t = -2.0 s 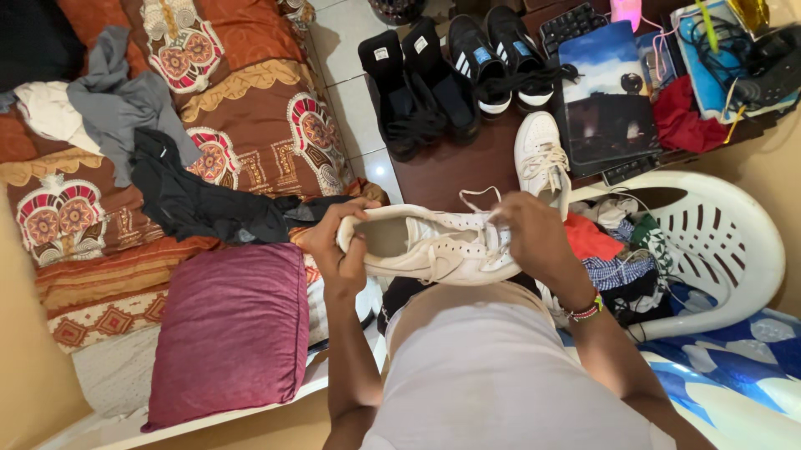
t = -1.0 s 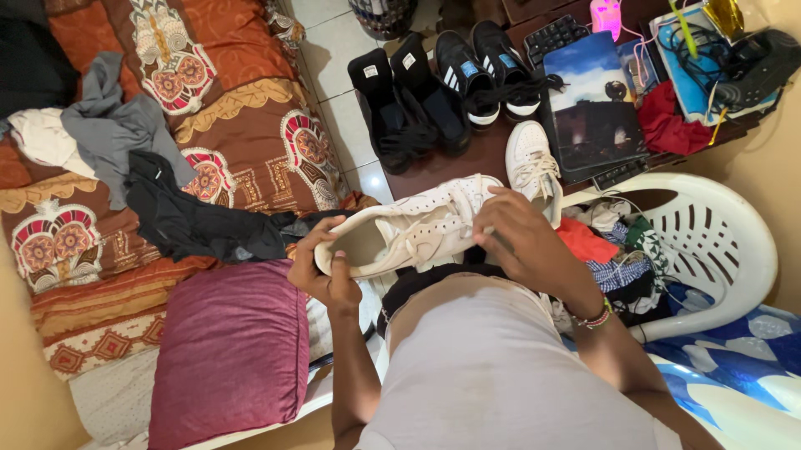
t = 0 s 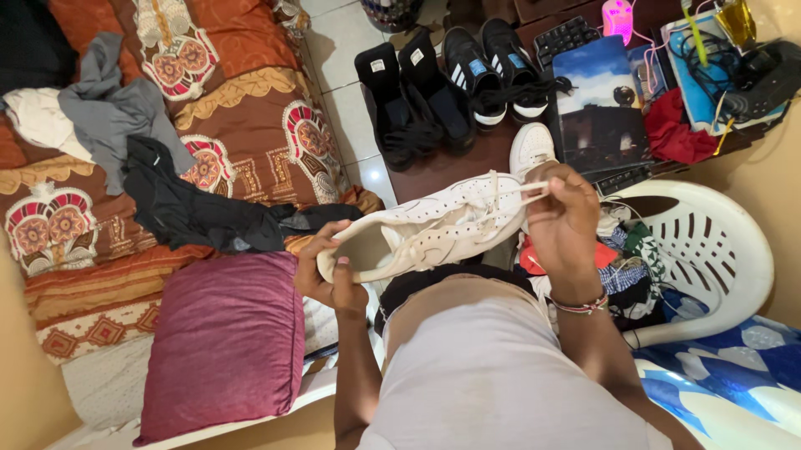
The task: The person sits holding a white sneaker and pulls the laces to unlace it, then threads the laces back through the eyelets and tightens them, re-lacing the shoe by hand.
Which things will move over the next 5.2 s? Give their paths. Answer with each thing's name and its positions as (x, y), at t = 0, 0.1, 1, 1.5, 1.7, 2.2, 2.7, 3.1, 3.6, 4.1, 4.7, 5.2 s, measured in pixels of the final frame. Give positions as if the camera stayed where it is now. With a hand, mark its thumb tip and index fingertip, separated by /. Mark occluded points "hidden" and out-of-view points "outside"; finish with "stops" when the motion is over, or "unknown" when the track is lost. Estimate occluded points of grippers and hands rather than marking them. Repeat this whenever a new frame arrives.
white sneaker: (425, 231) (421, 231) (441, 238) (440, 241) (441, 239) (442, 241) (441, 244) (441, 250) (439, 259) (445, 254) (442, 254) (445, 266)
white shoelace: (507, 196) (496, 210) (533, 200) (459, 206) (458, 207) (458, 208) (466, 205) (461, 206) (478, 214) (481, 213) (465, 206) (468, 209)
left hand: (343, 256)/(334, 240) (337, 257)/(327, 241) (353, 260)/(346, 244) (368, 248)/(366, 229) (371, 247)/(368, 226) (370, 249)/(367, 228) (369, 254)/(365, 236) (365, 260)/(361, 242) (359, 265)/(355, 246) (365, 260)/(364, 240) (373, 263)/(370, 247) (369, 272)/(368, 257)
right hand: (548, 188)/(541, 190) (532, 199)/(530, 198) (600, 150)/(596, 155) (459, 256)/(450, 238) (450, 247)/(449, 234) (447, 246)/(454, 239) (453, 254)/(448, 240) (469, 249)/(468, 230) (496, 232)/(494, 221) (510, 239)/(491, 214) (451, 266)/(448, 250) (475, 263)/(459, 256)

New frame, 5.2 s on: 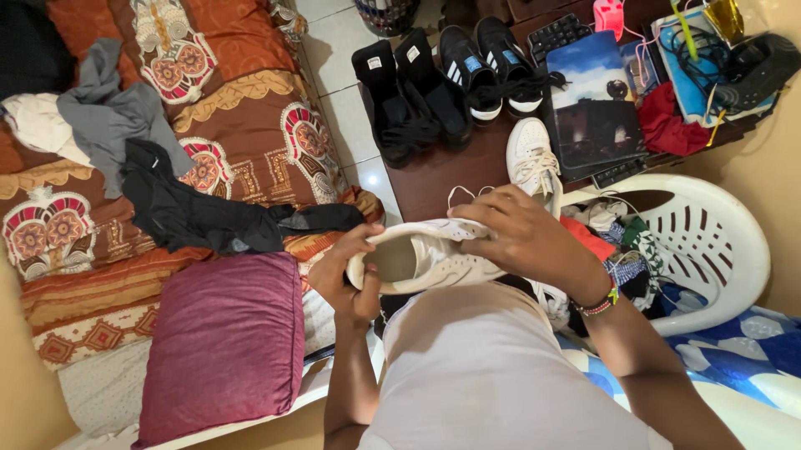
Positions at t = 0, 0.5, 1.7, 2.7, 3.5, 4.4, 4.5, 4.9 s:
white sneaker: (444, 254) (446, 267) (435, 245) (434, 229) (440, 234) (465, 244) (464, 247) (480, 245)
white shoelace: (466, 198) (477, 204) (476, 205) (486, 180) (471, 194) (480, 197) (484, 196) (471, 209)
left hand: (369, 262)/(368, 246) (373, 279)/(371, 264) (360, 258)/(354, 240) (363, 246)/(360, 226) (363, 243)/(363, 221) (399, 265)/(394, 254) (399, 262)/(390, 249) (485, 233)/(473, 203)
right hand: (473, 251)/(458, 244) (472, 254)/(465, 261) (492, 226)/(479, 197) (477, 201)/(482, 188) (492, 230)/(476, 215) (507, 228)/(492, 204) (512, 228)/(495, 204) (500, 220)/(478, 203)

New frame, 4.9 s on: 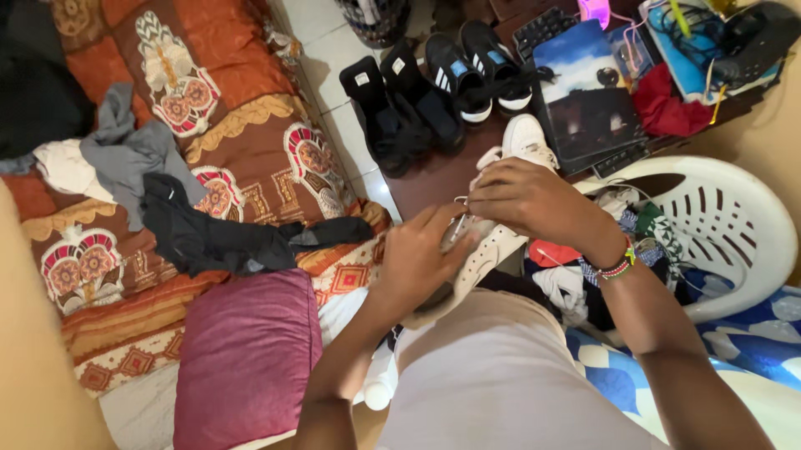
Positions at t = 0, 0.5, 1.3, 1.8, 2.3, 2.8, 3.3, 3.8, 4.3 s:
white sneaker: (473, 247) (494, 230) (491, 218) (492, 216) (492, 216) (492, 220) (458, 237) (448, 244) (436, 239)
white shoelace: (461, 212) (473, 182) (465, 183) (463, 181) (459, 183) (469, 180) (484, 175) (468, 206) (559, 186)
left hand: (476, 235)/(462, 206) (481, 209)/(480, 191) (456, 213)/(458, 195) (458, 219)/(465, 200) (460, 217)/(466, 195) (459, 225)/(471, 209) (441, 245)/(454, 227) (427, 233)/(439, 221) (412, 235)/(424, 220)
right hand: (491, 221)/(468, 206) (500, 203)/(486, 188) (476, 209)/(477, 196) (484, 204)/(486, 199) (479, 201)/(482, 192) (510, 206)/(491, 187) (575, 145)/(582, 128) (483, 251)/(479, 241) (666, 156)/(661, 157)

